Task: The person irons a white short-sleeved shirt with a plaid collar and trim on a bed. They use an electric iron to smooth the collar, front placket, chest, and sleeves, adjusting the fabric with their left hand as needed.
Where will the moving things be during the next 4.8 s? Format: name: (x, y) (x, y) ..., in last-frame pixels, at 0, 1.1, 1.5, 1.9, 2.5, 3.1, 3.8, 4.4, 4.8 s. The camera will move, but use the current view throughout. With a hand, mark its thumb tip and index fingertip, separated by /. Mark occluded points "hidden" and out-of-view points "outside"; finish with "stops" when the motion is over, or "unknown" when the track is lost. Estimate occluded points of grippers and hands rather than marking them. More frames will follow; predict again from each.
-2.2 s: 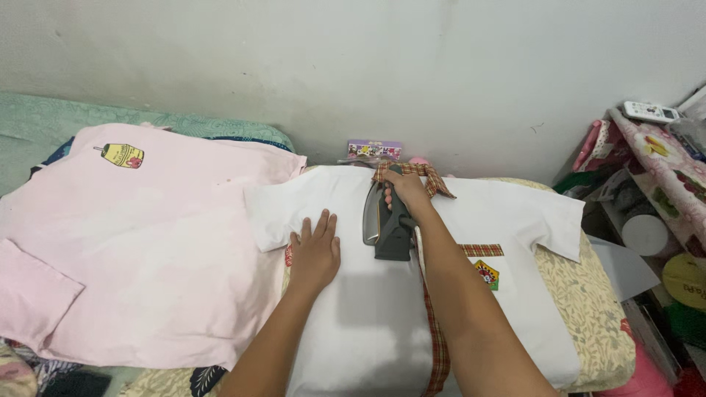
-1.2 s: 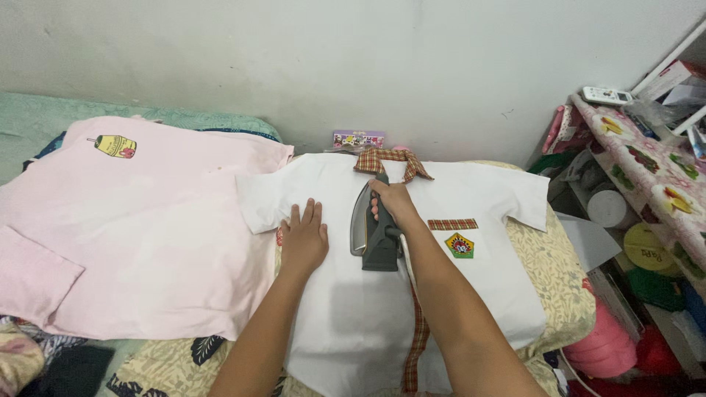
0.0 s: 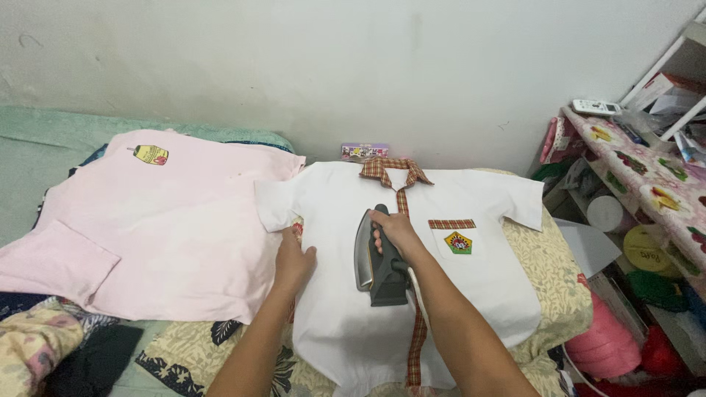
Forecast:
dark gray electric iron: (381, 260) (334, 276) (322, 272) (320, 267) (355, 274) (379, 273) (382, 249) (380, 226) (377, 214)
left hand: (312, 249)/(295, 227) (297, 258)/(285, 245) (283, 251)/(276, 244) (281, 251)/(274, 244) (299, 243)/(295, 236) (334, 232)/(328, 219) stops
right hand: (370, 213)/(374, 228) (317, 222)/(325, 239) (305, 221)/(312, 238) (305, 217)/(311, 234) (341, 225)/(346, 243) (369, 224)/(374, 240) (376, 204)/(380, 218) (375, 183)/(378, 196) (374, 172)/(377, 185)

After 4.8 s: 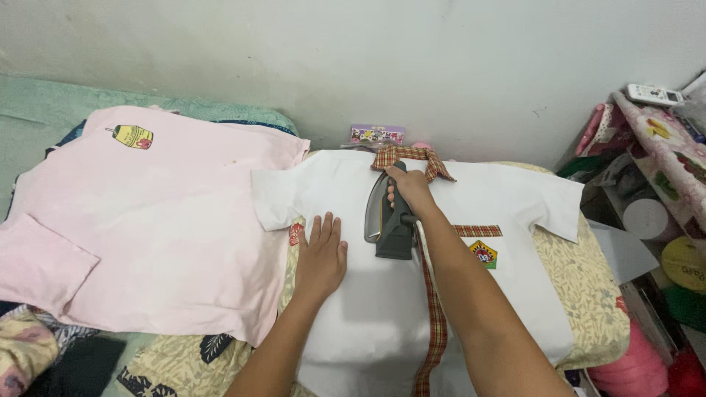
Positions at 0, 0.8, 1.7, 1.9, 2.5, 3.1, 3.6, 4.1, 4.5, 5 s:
dark gray electric iron: (389, 217) (391, 244) (444, 280) (472, 273) (493, 284) (470, 231) (463, 214) (469, 239) (487, 267) (540, 293)
white shirt with plaid trim: (421, 281) (425, 290) (423, 321) (427, 308) (428, 281) (424, 273) (422, 269) (424, 274) (424, 279) (425, 281)
left hand: (343, 244)/(335, 220) (338, 238)/(334, 218) (338, 239)/(332, 218) (342, 238)/(334, 218) (382, 235)/(364, 211) (389, 236)/(374, 208) (388, 235)/(375, 209) (383, 235)/(372, 210) stops
right hand: (388, 168)/(390, 183) (386, 189)/(389, 203) (436, 205)/(437, 223) (471, 201)/(471, 219) (465, 231)/(475, 250) (445, 192)/(454, 208) (438, 171)/(445, 188) (444, 195)/(451, 210) (460, 219)/(466, 237) (517, 237)/(523, 257)

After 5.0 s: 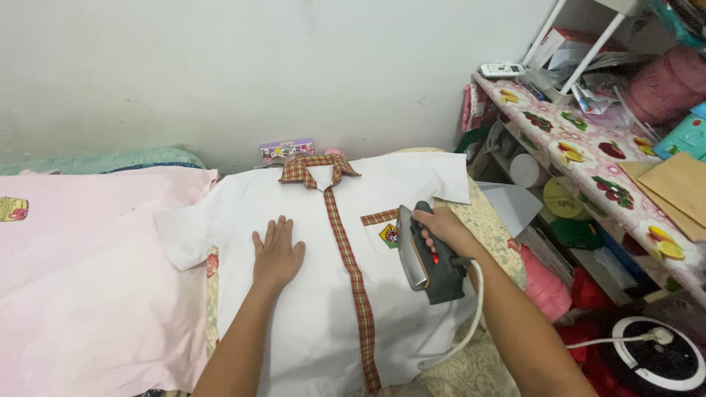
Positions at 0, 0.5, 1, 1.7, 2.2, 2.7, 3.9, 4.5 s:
dark gray electric iron: (428, 257) (465, 259) (486, 247) (485, 232) stops
white shirt with plaid trim: (350, 276) (349, 274) (347, 272) (350, 271) (348, 270) (349, 268) (340, 252) (339, 246)
left hand: (300, 245)/(287, 222) (300, 247)/(288, 223) (299, 248)/(287, 223) (296, 246)/(288, 225) (244, 236)/(232, 228) (223, 242)/(194, 247) (231, 196)/(215, 181) (213, 178)/(213, 182)
right hand: (414, 215)/(423, 230) (450, 218)/(458, 234) (467, 212)/(474, 225) (469, 210)/(477, 214) (417, 197)/(418, 192) (430, 189)/(428, 188) (386, 178)/(392, 156) (392, 170)/(396, 157)

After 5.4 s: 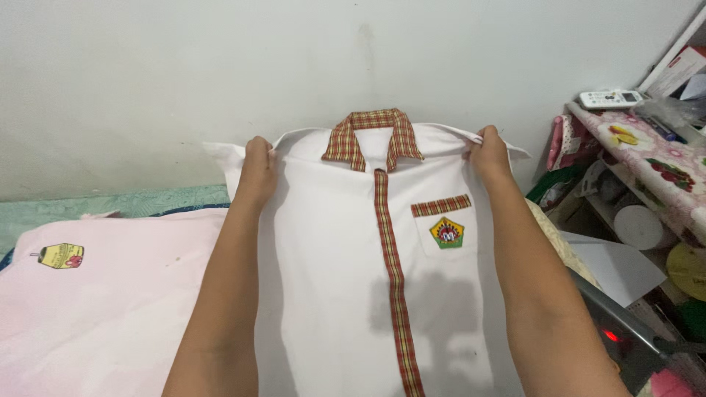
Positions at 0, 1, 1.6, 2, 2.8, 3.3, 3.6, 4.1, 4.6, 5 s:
dark gray electric iron: (610, 331) (610, 331) (610, 331) (610, 331) (610, 331) (610, 331) (610, 331) (610, 331) (598, 350) (603, 335)
white shirt with plaid trim: (392, 270) (390, 314) (395, 337) (398, 349) (398, 351) (394, 345) (395, 335) (400, 335) (395, 369) (398, 347)
left hand: (274, 150)/(269, 150) (345, 258)/(328, 234) (388, 329)/(350, 278) (394, 357)/(351, 297) outside/(365, 360) outside outside outside outside (396, 365)/(386, 349)
right hand: (471, 140)/(476, 140) (406, 230)/(421, 208) (378, 306)/(409, 258) (378, 335)/(413, 278) (419, 369)/(436, 331) (567, 380)/(569, 375) (559, 351)/(551, 353) (558, 369)/(575, 365) (585, 331)/(598, 314) (602, 316)/(631, 293)

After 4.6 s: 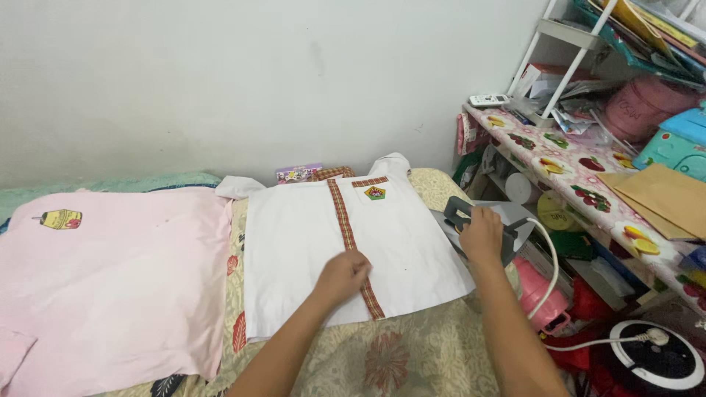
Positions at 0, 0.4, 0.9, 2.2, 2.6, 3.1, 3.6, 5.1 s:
dark gray electric iron: (469, 230) (476, 228) (413, 242) (395, 238) (399, 248) (386, 232) (383, 266) (367, 247)
left hand: (368, 270)/(366, 268) (349, 258)/(343, 251) (348, 246)/(342, 252) (351, 251)/(346, 260) (354, 249)/(346, 258) (351, 254)/(346, 262) (352, 253)/(347, 262) (335, 240)/(340, 252)
right hand: (464, 225)/(470, 213) (477, 220)/(492, 204) (392, 234)/(409, 227) (379, 242)/(396, 231) (384, 252)/(401, 239) (368, 218)/(388, 214) (368, 241)/(386, 241) (354, 225)/(370, 224)

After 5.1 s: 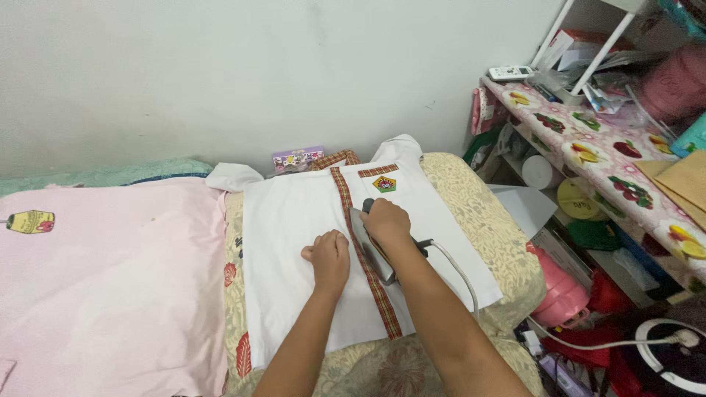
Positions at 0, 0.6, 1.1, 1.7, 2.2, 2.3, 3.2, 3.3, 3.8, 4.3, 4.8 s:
dark gray electric iron: (376, 243) (388, 257) (373, 226) (374, 229) (401, 267) (401, 267) (393, 221) (395, 225) (419, 249) (421, 223) (426, 222)
left hand: (340, 235)/(346, 249) (347, 240)/(347, 243) (348, 240)/(350, 242) (349, 240)/(350, 230) (356, 245)/(353, 227) (359, 248)/(355, 229) (358, 254)/(353, 231) stops
right hand: (360, 217)/(378, 215) (369, 230)/(391, 227) (359, 200)/(376, 199) (361, 203)/(376, 200) (383, 239)/(406, 238) (385, 236)/(407, 234) (381, 199)/(397, 196) (382, 203)/(399, 198) (403, 227)/(423, 223) (408, 199)/(427, 197) (413, 202)/(430, 197)

